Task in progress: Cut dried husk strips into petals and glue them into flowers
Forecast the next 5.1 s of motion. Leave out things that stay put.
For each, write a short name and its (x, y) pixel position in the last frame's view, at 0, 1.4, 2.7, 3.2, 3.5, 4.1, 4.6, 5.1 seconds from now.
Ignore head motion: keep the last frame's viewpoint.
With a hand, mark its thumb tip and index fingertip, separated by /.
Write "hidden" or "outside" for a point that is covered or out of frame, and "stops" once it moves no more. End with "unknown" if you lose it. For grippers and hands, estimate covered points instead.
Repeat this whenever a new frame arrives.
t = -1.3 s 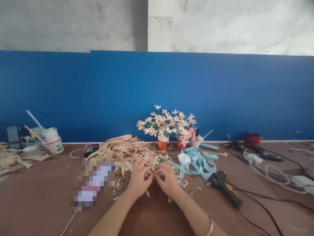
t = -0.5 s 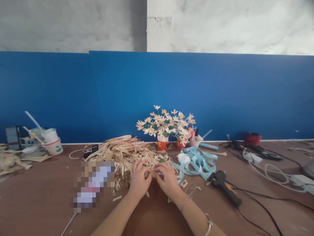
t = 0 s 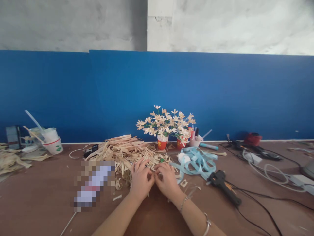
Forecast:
left hand: (151, 174)/(152, 178) (146, 183)/(149, 186) (149, 174)/(151, 176) (150, 175)/(152, 179) (147, 171)/(149, 175) stops

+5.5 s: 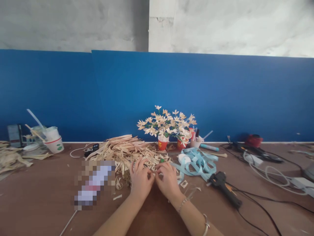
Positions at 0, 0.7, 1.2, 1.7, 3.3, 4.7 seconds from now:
thin husk-wrapped wire stem: (155, 173) (155, 168) (171, 162) (161, 169) (169, 157) hidden
long narrow dried husk strip: hidden hidden hidden hidden (111, 137) (155, 180)
left hand: (149, 172)/(150, 176) (145, 168)/(147, 170) (137, 161)/(139, 161) (142, 169)/(148, 169) (114, 141)/(114, 144) (157, 182)/(154, 185)
right hand: (159, 172)/(157, 175) (163, 168)/(161, 171) (175, 159)/(174, 161) (167, 170)/(163, 170) (171, 161)/(169, 156) (153, 175)/(157, 178)

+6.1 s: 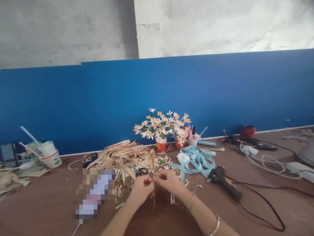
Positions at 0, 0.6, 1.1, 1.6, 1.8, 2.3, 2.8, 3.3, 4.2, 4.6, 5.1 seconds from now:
long narrow dried husk strip: (155, 181) (155, 175) (178, 181) (157, 179) (155, 178) (155, 179) (153, 179) (153, 180) (140, 172) (137, 165) (152, 179)
left hand: (154, 183)/(154, 186) (147, 179)/(148, 181) (131, 164)/(133, 167) (132, 165)/(129, 165) (144, 171)/(145, 172) (150, 181)/(152, 184) (150, 181)/(150, 183) (149, 183)/(150, 188) (138, 170)/(139, 172) (137, 167)/(138, 169) (151, 182)/(151, 182)
right hand: (155, 180)/(158, 183) (156, 183)/(160, 184) (183, 184)/(184, 190) (155, 179)/(160, 183) (155, 181)/(157, 183) (158, 182)/(157, 185) (157, 181)/(156, 184) (157, 183)/(156, 186) (165, 166)/(166, 170) (167, 167)/(167, 171) (157, 173)/(154, 173)

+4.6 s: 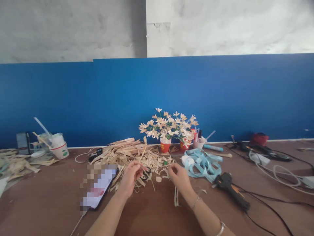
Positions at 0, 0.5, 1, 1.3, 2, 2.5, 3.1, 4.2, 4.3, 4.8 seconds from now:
long narrow dried husk strip: (140, 163) (155, 179) (160, 172) (155, 174) hidden hidden hidden hidden hidden hidden
wide tapered dried husk strip: hidden hidden hidden hidden hidden hidden (150, 167) (143, 169) (138, 164) (124, 160)
left hand: (141, 166)/(141, 168) (154, 181)/(154, 182) (152, 182)/(154, 183) (150, 179)/(152, 179) (96, 172)/(92, 170) (97, 165)/(98, 163) (151, 175)/(148, 169) (146, 171)/(144, 174) (142, 167)/(140, 171) (123, 162)/(122, 158)
right hand: (170, 169)/(170, 173) (160, 174)/(157, 173) (162, 169)/(161, 176) (161, 170)/(160, 177) (135, 158)/(134, 162) (143, 164)/(140, 161) (148, 170)/(151, 173) (154, 168)/(153, 172) (161, 162)/(159, 164) (161, 165)/(158, 167)

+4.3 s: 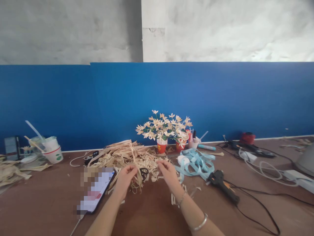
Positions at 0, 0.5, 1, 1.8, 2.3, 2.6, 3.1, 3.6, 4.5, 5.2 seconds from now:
thin husk-wrapped wire stem: hidden hidden hidden (155, 168) (149, 168) (152, 167) (144, 174) (148, 175) (145, 175) (150, 177)
wide tapered dried husk strip: (136, 165) (121, 162) (124, 166) hidden hidden hidden hidden hidden hidden hidden
left hand: (139, 168)/(137, 172) (120, 164)/(119, 160) (120, 162)/(122, 158) (123, 169)/(123, 173) (142, 170)/(143, 171) (144, 171)/(144, 173) (145, 174)/(143, 180) (146, 180)/(149, 182) (146, 179)/(145, 183) (146, 179)/(152, 179)
right hand: (158, 163)/(156, 165) (158, 166)/(155, 167) (156, 167)/(154, 169) (155, 168)/(153, 171) (151, 168)/(150, 169) (155, 165)/(154, 170) (148, 179)/(143, 178) (149, 173)/(148, 179) (149, 178)/(143, 176) (149, 178)/(152, 190)

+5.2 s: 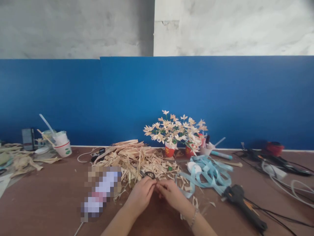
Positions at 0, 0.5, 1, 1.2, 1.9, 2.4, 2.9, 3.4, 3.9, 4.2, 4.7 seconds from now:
left hand: (153, 185)/(158, 185) (153, 184)/(156, 188) (151, 183)/(154, 186) (151, 182)/(153, 186) (151, 181)/(152, 186) (151, 183)/(154, 171) (152, 185)/(156, 187) (150, 185)/(152, 187) (152, 182)/(154, 184) (154, 182)/(154, 186) (154, 181)/(153, 187)
right hand: (156, 184)/(158, 197) (155, 184)/(157, 190) (155, 180)/(155, 184) (159, 179)/(156, 178) (160, 179)/(158, 184) (161, 183)/(157, 185) (160, 183)/(157, 187) (161, 181)/(158, 185) (161, 182)/(157, 185) (160, 181)/(157, 185) (161, 179)/(158, 183)

